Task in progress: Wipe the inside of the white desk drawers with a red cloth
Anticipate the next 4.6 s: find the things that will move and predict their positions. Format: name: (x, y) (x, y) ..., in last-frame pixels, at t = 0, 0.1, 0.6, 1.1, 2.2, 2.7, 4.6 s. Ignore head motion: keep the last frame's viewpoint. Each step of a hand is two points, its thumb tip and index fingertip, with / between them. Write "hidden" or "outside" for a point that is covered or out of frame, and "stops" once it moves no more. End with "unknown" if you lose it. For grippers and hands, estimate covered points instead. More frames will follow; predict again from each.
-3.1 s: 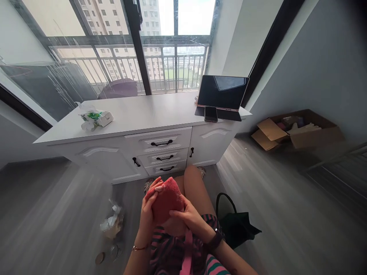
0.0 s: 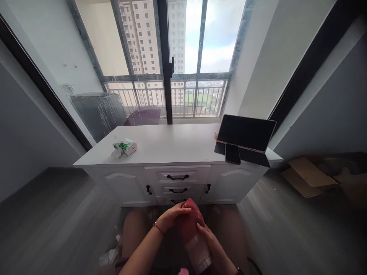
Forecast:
red and pink cloth: (192, 228) (188, 230) (154, 243) (169, 222) (192, 192) (192, 196) hidden
white drawer with black handle: (178, 176) (178, 176) (178, 175) (178, 203) (180, 215) stops
left hand: (190, 210)/(193, 207) (182, 214)/(185, 212) (146, 238)/(152, 232) unknown
right hand: (198, 225)/(192, 218) (193, 216)/(187, 214) (179, 185)/(177, 179) (179, 218)/(177, 209) (183, 233)/(178, 222) stops

